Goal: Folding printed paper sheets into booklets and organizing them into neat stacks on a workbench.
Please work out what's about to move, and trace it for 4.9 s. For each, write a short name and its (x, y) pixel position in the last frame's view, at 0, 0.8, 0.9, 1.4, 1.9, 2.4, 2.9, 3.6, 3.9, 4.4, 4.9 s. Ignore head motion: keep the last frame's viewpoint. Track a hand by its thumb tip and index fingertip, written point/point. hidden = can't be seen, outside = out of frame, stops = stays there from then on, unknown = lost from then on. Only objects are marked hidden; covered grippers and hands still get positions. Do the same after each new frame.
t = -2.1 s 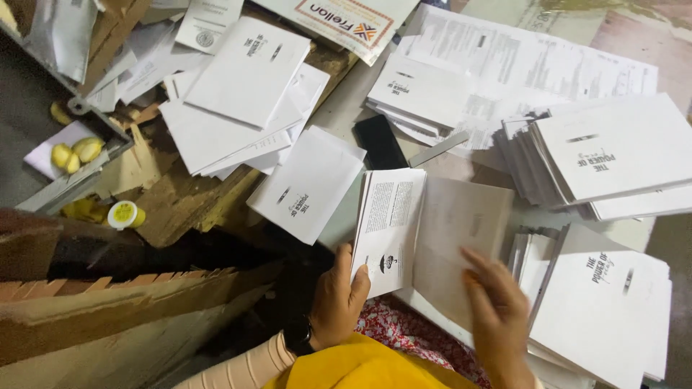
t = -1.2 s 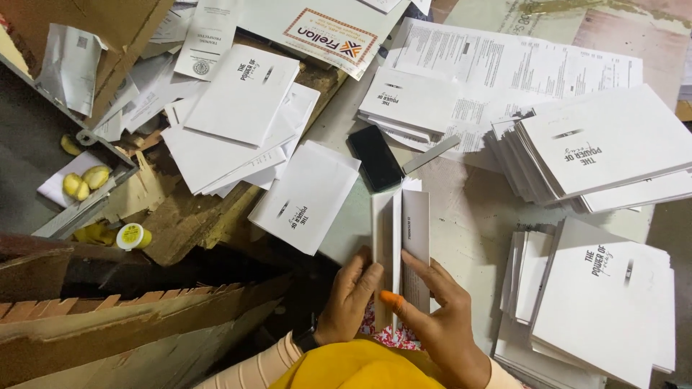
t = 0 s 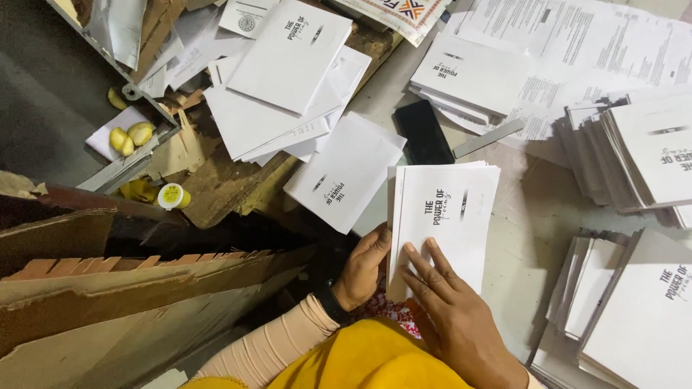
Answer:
folded booklet section with title cover: (446, 229) (451, 239) (452, 239) (456, 245) (453, 241) (459, 236) (470, 242) stops
stack of folded text pages: (396, 232) (429, 237) (429, 238) (429, 241) (418, 235) (428, 233) (442, 238) (439, 238) (449, 239) (443, 237) (442, 238)
left hand: (385, 232)/(411, 220) (422, 252)/(434, 250) (426, 254)/(436, 251) (430, 258)/(439, 248) (405, 242)/(424, 231) (417, 247)/(432, 232) (436, 261)/(443, 239) (428, 259)/(436, 237) (435, 265)/(442, 235) (427, 261)/(434, 235) (432, 262)/(444, 237)
right hand: (408, 303)/(398, 269) (432, 277)/(446, 256) (443, 278)/(448, 255) (465, 274)/(458, 257) (455, 274)/(446, 245) (421, 283)/(442, 252) (480, 277)/(468, 251) (477, 276)/(480, 236) (444, 282)/(452, 245) (460, 279)/(458, 251) (482, 277)/(469, 252)

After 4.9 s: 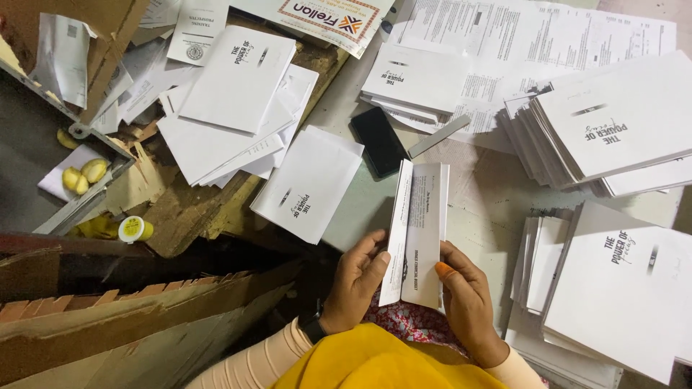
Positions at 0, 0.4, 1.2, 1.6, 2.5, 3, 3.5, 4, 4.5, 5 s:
folded booklet section with title cover: (425, 234) (426, 234) (438, 219) (471, 202) (464, 200) stops
stack of folded text pages: (397, 232) (394, 231) (376, 212) (354, 205) (357, 209) (349, 208) stops
single printed text sheet: hidden hidden hidden (348, 205) (352, 208) (351, 209) (367, 206) (414, 215) (415, 215) (434, 209)
left hand: (387, 256)/(398, 232) (380, 253)/(391, 233) (351, 232)/(352, 204) (316, 222)/(307, 188) (328, 228)/(317, 205) (321, 225)/(312, 203) (329, 213)/(323, 202) (412, 274)/(418, 245) (403, 259)/(408, 244) (412, 255)/(417, 234)
right hand: (443, 265)/(430, 243) (442, 266)/(430, 241) (443, 261)/(444, 217) (446, 239)/(437, 209) (374, 245)/(389, 220) (374, 246)/(389, 219) (397, 233)/(406, 209) (445, 238)/(450, 223) (460, 228)/(451, 225) (464, 232)/(485, 206)

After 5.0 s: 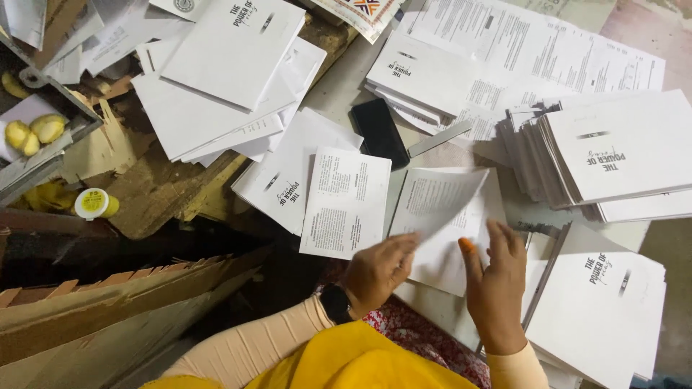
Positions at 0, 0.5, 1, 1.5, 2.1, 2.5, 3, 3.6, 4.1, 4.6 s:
left hand: (410, 260)/(418, 240) (392, 259)/(395, 243) (392, 256)/(403, 241) (406, 271)/(423, 252) (406, 272)/(419, 259) (401, 277)/(409, 263) (398, 280)/(408, 269) (397, 280)/(412, 262) (398, 282)/(404, 275) (398, 211)/(404, 204)
right hand: (465, 243)/(487, 219) (436, 241)/(468, 226) (431, 236)/(461, 225) (435, 240)/(465, 225) (434, 240)/(469, 222) (429, 243)/(447, 209) (394, 251)/(388, 224) (409, 200)/(398, 191) (399, 227)/(391, 210) (409, 244)/(386, 239)

